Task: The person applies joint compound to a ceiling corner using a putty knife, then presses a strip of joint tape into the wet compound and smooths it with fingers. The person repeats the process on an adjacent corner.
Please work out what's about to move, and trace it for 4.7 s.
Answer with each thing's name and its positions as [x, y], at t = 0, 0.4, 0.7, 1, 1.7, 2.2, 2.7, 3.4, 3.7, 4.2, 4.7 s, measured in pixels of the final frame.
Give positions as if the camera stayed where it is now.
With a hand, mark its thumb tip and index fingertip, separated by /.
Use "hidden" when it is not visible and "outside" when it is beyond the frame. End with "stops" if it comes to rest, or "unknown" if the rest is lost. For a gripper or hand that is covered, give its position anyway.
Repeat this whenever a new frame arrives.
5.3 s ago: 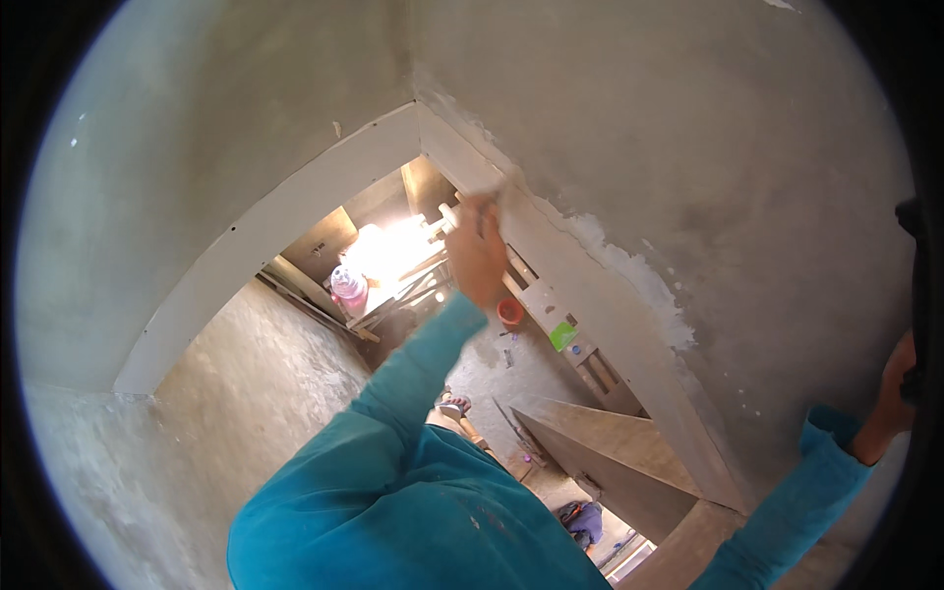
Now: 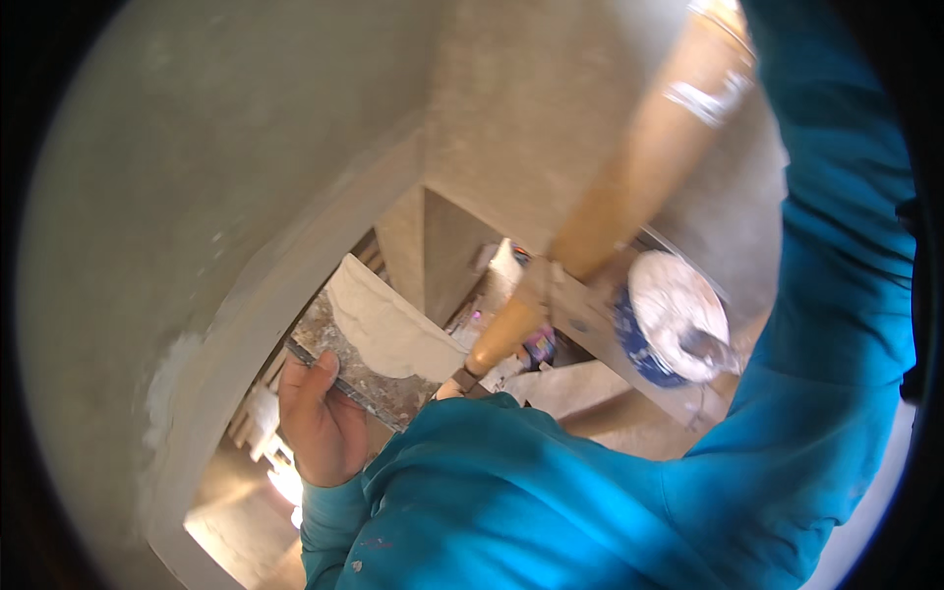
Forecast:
wide metal scraper blade: [378, 342] [483, 295] [564, 304] [745, 227] [717, 309] stops
roll of joint tape: hidden hidden hidden hidden hidden hidden hidden hidden hidden [330, 308] [337, 330]
left hand: [318, 361]/[314, 308] [421, 282]/[447, 229] [583, 240]/[589, 180] [774, 240]/[796, 204] [733, 316]/[758, 303] [750, 366]/[791, 291] unknown

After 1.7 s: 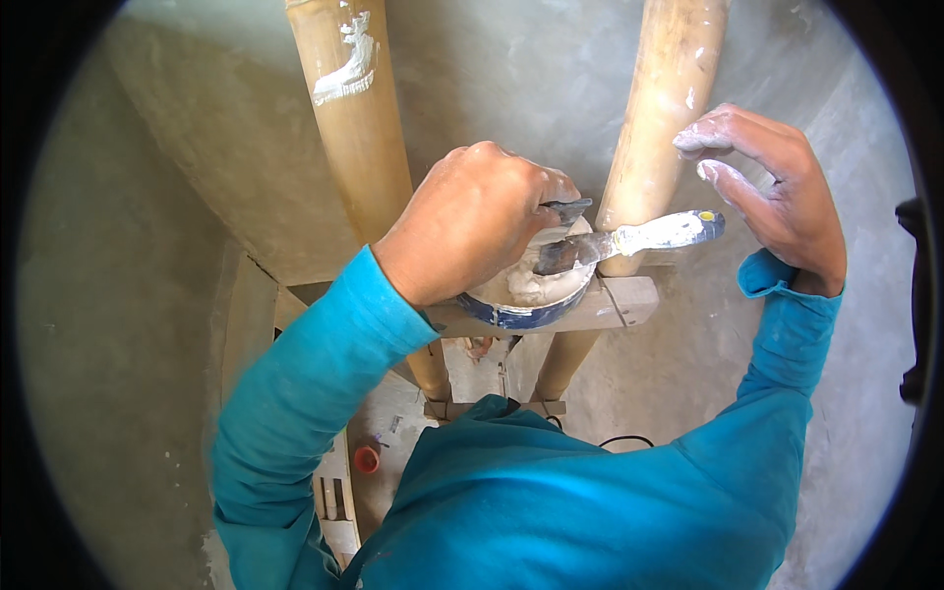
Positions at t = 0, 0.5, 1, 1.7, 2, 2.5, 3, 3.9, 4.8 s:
roll of joint tape: hidden hidden hidden hidden [122, 511] [302, 400] [321, 412] [312, 464] [339, 420]
left hand: [555, 220]/[572, 195] [513, 273]/[500, 210] unknown
right hand: [716, 167]/[695, 141] [745, 410]/[743, 392] [427, 408]/[422, 408] [412, 363]/[407, 365] [356, 369]/[349, 369] [332, 387]/[308, 369] [337, 376]/[329, 375] [350, 411]/[346, 403] [321, 363]/[324, 360]

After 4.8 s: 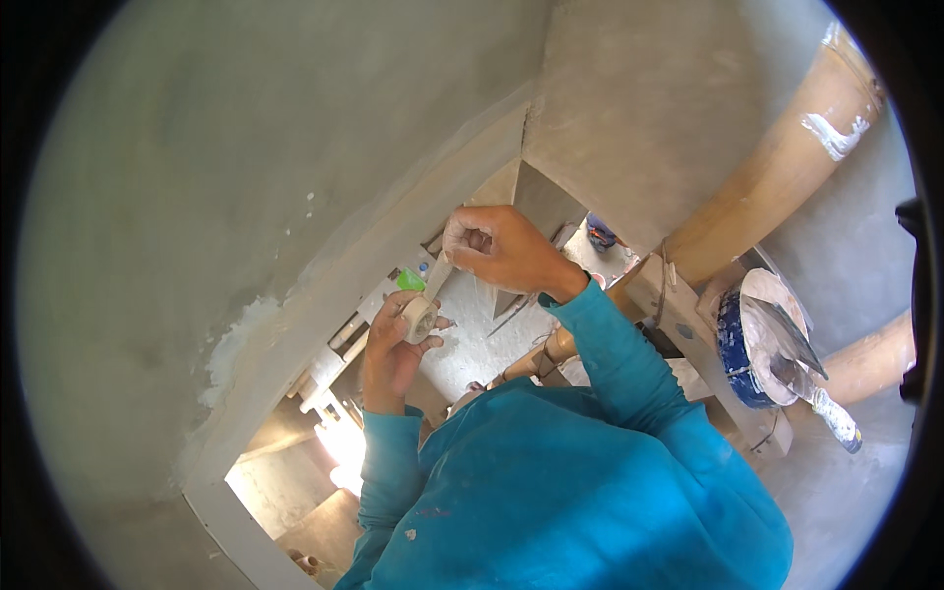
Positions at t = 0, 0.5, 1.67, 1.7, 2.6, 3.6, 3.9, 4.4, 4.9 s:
roll of joint tape: [417, 319] [402, 323] [412, 222] [417, 214] [421, 186] [434, 184] [433, 187] stops
left hand: [397, 319]/[417, 297] [372, 312]/[393, 308] [436, 229]/[414, 200] [445, 220]/[419, 190] [454, 183]/[420, 163] [469, 179]/[428, 162] [467, 182]/[426, 165] [464, 184]/[424, 167] [458, 185]/[421, 170]
right hand: [449, 255]/[455, 255] [466, 241]/[470, 244] [542, 152]/[530, 151] [544, 148]/[533, 146] [522, 128]/[522, 124] [521, 120]/[519, 116] stops

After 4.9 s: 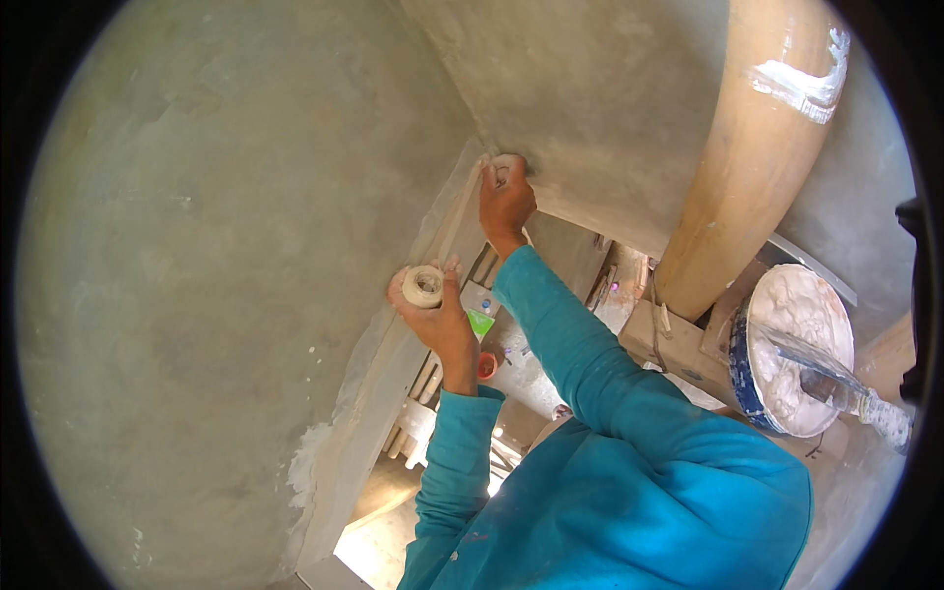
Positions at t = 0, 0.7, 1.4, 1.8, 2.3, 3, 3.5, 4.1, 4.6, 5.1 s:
roll of joint tape: [425, 285] [424, 294] [439, 336] [446, 355] [435, 376] [436, 391] [427, 398] [415, 416] [402, 447] [378, 457]
left hand: [446, 270]/[409, 267] [452, 280]/[409, 281] [459, 324]/[441, 320] [459, 341]/[456, 339] [457, 370]/[445, 358] [458, 389]/[445, 376] [447, 397]/[433, 382] [439, 416]/[426, 399] [422, 445]/[411, 434] [387, 443]/[389, 440]
right hand: [486, 165]/[494, 165] [483, 170]/[486, 165] [487, 164]/[488, 158] [486, 164]/[488, 157] [488, 162]/[490, 155] [496, 148]/[497, 142] [500, 142]/[503, 138] [499, 140]/[501, 136] [494, 148]/[497, 142] [492, 152]/[494, 147]

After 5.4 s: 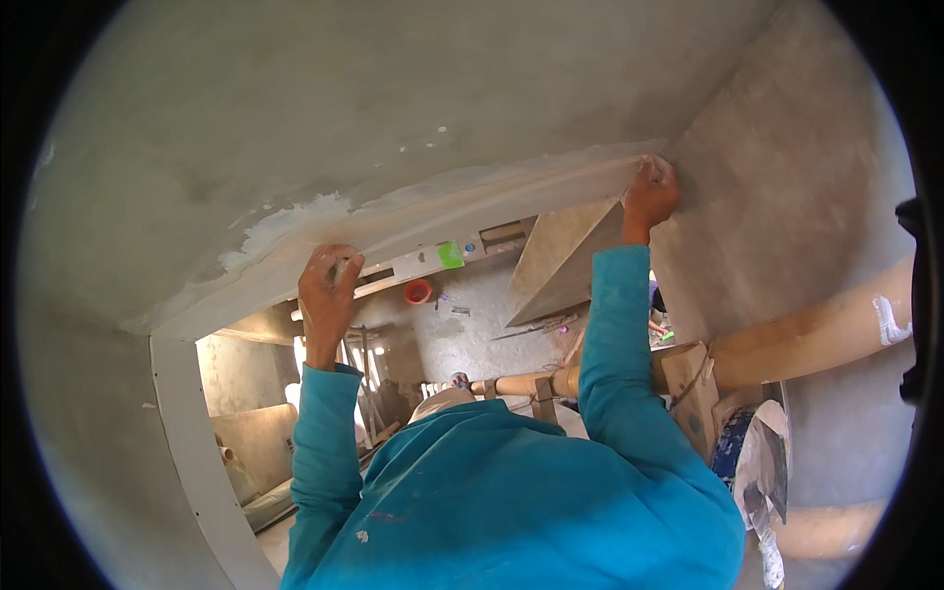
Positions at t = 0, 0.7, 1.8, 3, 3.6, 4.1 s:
left hand: [357, 258]/[354, 256] [352, 251]/[343, 256] [350, 238]/[335, 245] stops
right hand: [647, 160]/[651, 157] [644, 159]/[647, 156] [647, 157]/[650, 155] [640, 168]/[650, 158] [612, 176]/[629, 160] [574, 183]/[606, 161]

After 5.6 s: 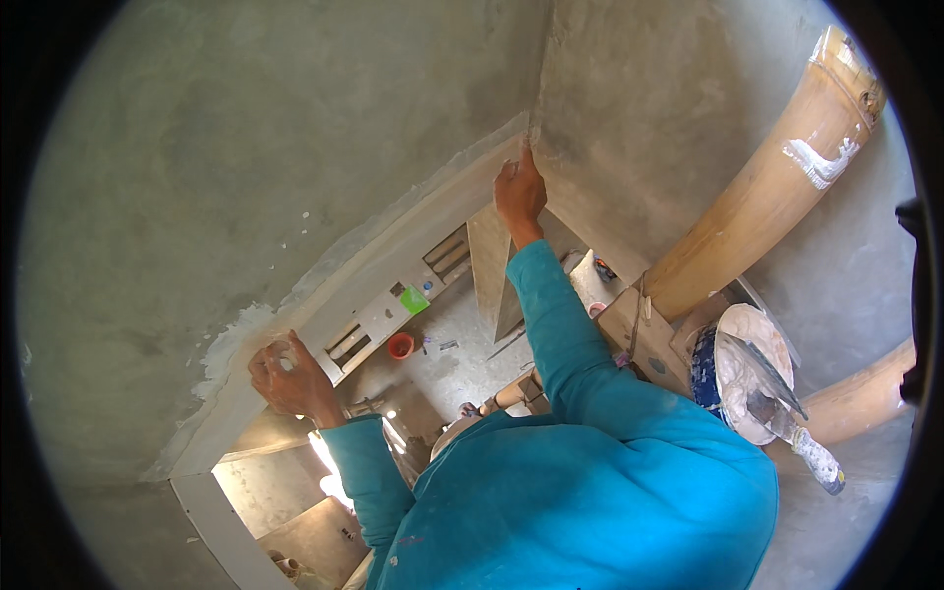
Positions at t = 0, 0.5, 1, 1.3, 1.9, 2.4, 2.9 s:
right hand: [507, 165]/[526, 138] [505, 169]/[524, 136] [504, 174]/[523, 140] [504, 171]/[523, 136] [505, 175]/[530, 143] [503, 170]/[523, 143] [438, 241]/[438, 202]

